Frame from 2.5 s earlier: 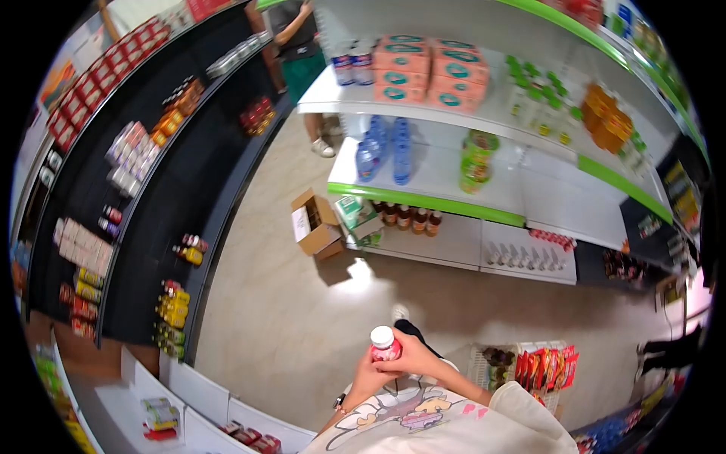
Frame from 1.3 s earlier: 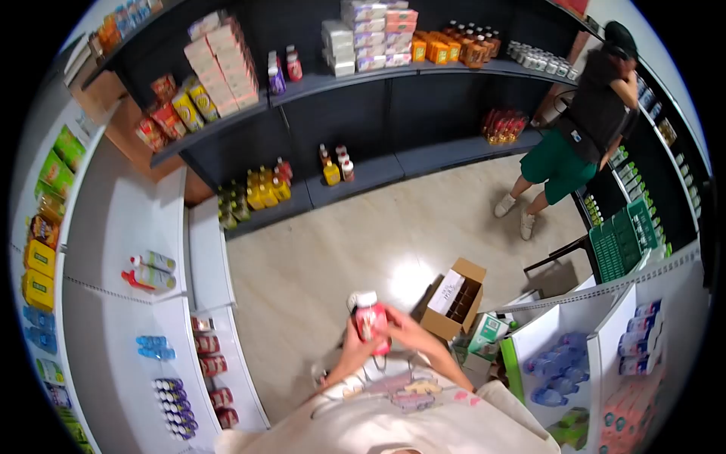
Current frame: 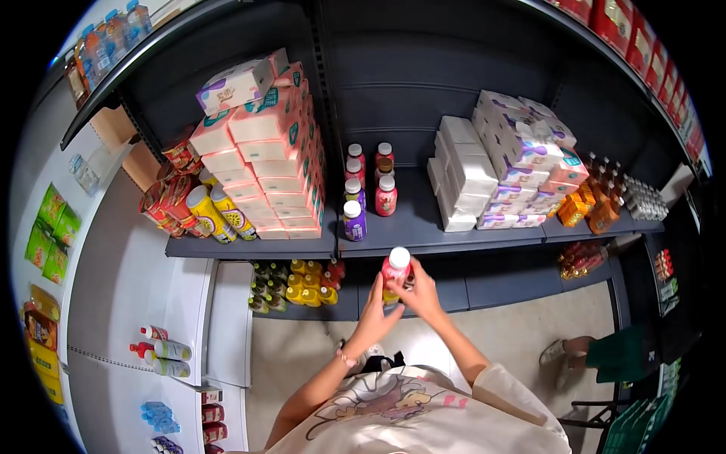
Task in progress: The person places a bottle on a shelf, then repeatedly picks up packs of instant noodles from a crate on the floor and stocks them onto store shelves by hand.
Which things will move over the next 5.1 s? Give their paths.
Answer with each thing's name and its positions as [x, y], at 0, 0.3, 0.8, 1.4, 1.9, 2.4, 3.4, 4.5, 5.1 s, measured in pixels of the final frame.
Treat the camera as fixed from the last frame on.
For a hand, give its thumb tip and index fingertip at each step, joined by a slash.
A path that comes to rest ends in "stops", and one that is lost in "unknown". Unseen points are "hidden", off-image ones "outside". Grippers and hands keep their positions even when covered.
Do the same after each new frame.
pink drink bottle with white cap: [396, 268] [391, 221] [388, 222] [389, 221] [389, 221] [389, 221] hidden hidden hidden
left hand: [403, 308]/[379, 273] [402, 252]/[377, 226] [400, 258]/[378, 233] [380, 309]/[380, 299] [301, 453]/[303, 453] outside outside outside outside
right hand: [390, 283]/[407, 256] [389, 234]/[400, 209] [395, 238]/[404, 220] [413, 250]/[421, 236] [412, 333]/[414, 329] [327, 390]/[328, 389] outside outside outside

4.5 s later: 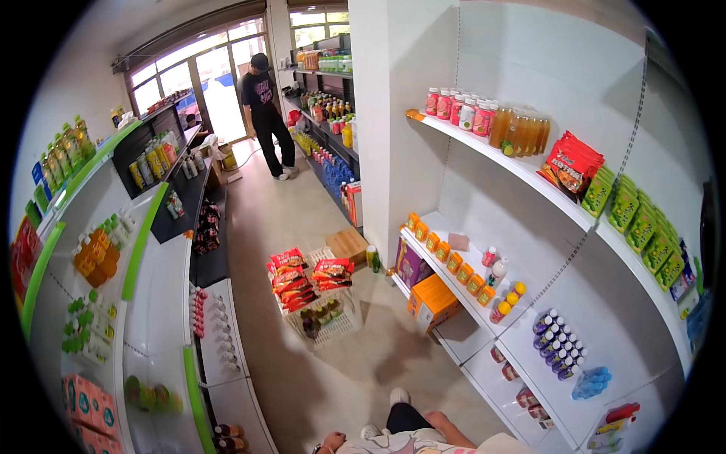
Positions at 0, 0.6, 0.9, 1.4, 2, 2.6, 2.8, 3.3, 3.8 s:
red instant noodle pack: [332, 271] [332, 271] [332, 271] [332, 271] [329, 272] [330, 273] [328, 261] [356, 281] [371, 352]
left hand: [345, 434]/[343, 435] [332, 372]/[331, 375] [347, 340]/[348, 341] [326, 317]/[327, 321] [309, 306]/[312, 311] [335, 276]/[338, 278] [333, 275]/[331, 282] [353, 279]/[347, 291] [369, 356]/[366, 360]
right hand: [422, 415]/[425, 416] [422, 345]/[425, 349] [395, 318]/[397, 320] [390, 305]/[393, 308] [337, 263]/[342, 260] [337, 269]/[337, 269] [333, 253]/[328, 253] [350, 267]/[345, 271] [365, 341]/[359, 349]

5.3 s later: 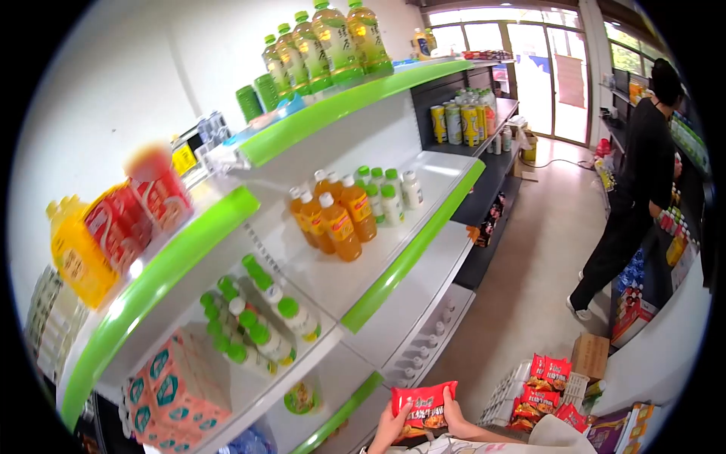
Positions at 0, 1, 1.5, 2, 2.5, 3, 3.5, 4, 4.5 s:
red instant noodle pack: [423, 409] [513, 262] [493, 206] [410, 150] [385, 174] [389, 163] stops
left hand: [409, 404]/[407, 398] [501, 252]/[510, 237] [480, 204]/[480, 190] [470, 154]/[452, 138] [480, 151]/[467, 147] [508, 168]/[495, 175] [570, 242]/[567, 259] [585, 294]/[583, 307] [576, 365]/[573, 368]
right hand: [449, 388]/[432, 399] [520, 248]/[509, 248] [499, 184]/[493, 184] [428, 123]/[417, 134] [402, 145]/[395, 153] [407, 128]/[402, 131] [519, 186]/[519, 193] [557, 313]/[554, 316] [547, 363]/[538, 364]

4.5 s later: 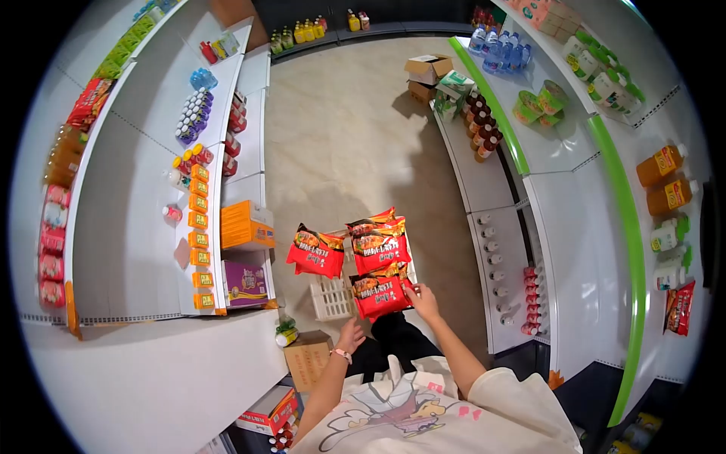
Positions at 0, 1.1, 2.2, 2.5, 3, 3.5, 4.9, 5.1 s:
red instant noodle pack: [381, 292] [363, 261] [507, 329] [580, 355] [656, 361] [679, 319] [677, 312] [677, 312]
left hand: [356, 316]/[353, 318] [347, 273]/[346, 271] [512, 325]/[521, 302] [588, 353]/[593, 340] [657, 365]/[675, 335] [679, 327]/[688, 293] unknown
right hand: [407, 289]/[415, 286] [374, 255]/[379, 258] [523, 342]/[537, 327] [577, 390]/[588, 391] [647, 382]/[649, 382] [673, 334]/[673, 338] [664, 355]/[671, 358] [588, 333]/[601, 325]

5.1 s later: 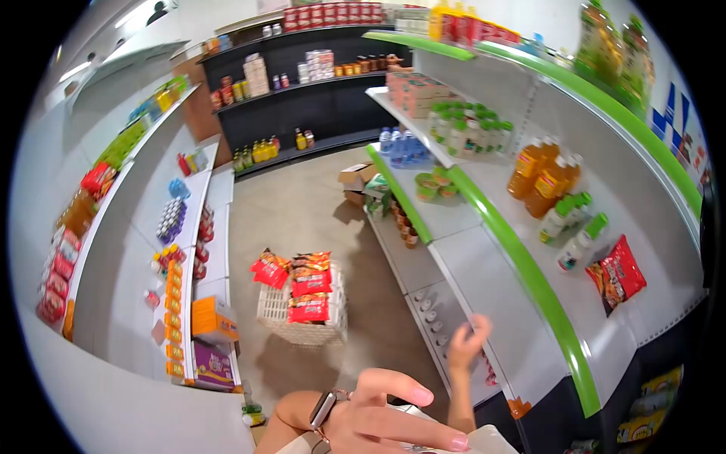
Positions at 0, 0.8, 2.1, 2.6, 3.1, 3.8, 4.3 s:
red instant noodle pack: [271, 269] [271, 269] [271, 269] [273, 258] [273, 227] [272, 188] [270, 166]
red instant noodle pack: [309, 308] [309, 308] [305, 293] [327, 296] [327, 253] [314, 201] [304, 175]
white plastic crate with noodle packs: [302, 302] [302, 302] [302, 302] [301, 295] [299, 262] [294, 217] [288, 190]
left hand: [437, 449]/[440, 451] [282, 359]/[284, 351] [289, 270]/[290, 265] [267, 289]/[259, 290] [265, 252]/[259, 255] [266, 206]/[261, 210] [267, 181]/[264, 185]
right hand: [466, 329]/[475, 318] [388, 389]/[389, 392] [302, 260]/[306, 257] [329, 287]/[335, 284] [328, 259]/[330, 256] [320, 207]/[322, 207] [313, 177]/[316, 178]

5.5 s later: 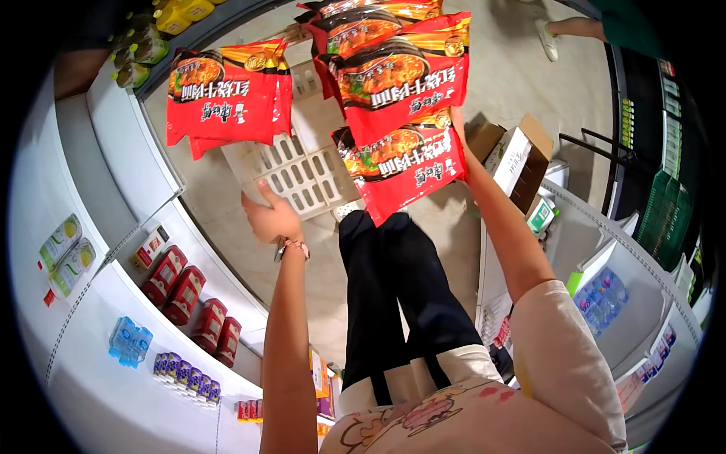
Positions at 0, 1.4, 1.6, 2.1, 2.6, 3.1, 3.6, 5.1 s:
red instant noodle pack: [223, 93] [229, 94] [224, 86] [240, 389] outside [353, 442] [385, 449] [460, 438]
red instant noodle pack: [403, 77] [397, 58] [397, 58] [397, 58] hidden hidden hidden hidden
white plastic crate with noodle packs: [323, 131] [311, 122] [311, 122] [311, 122] [311, 122] hidden hidden hidden
left hand: [261, 182]/[245, 190] [173, 108]/[165, 122] [178, 109]/[179, 128] [268, 394]/[253, 393] outside outside/[389, 453] outside [464, 442]/[464, 437]
right hand: [448, 118]/[444, 118] [443, 106]/[435, 109] [463, 119]/[467, 101] [298, 236]/[271, 183] outside outside outside [455, 442]/[455, 438]

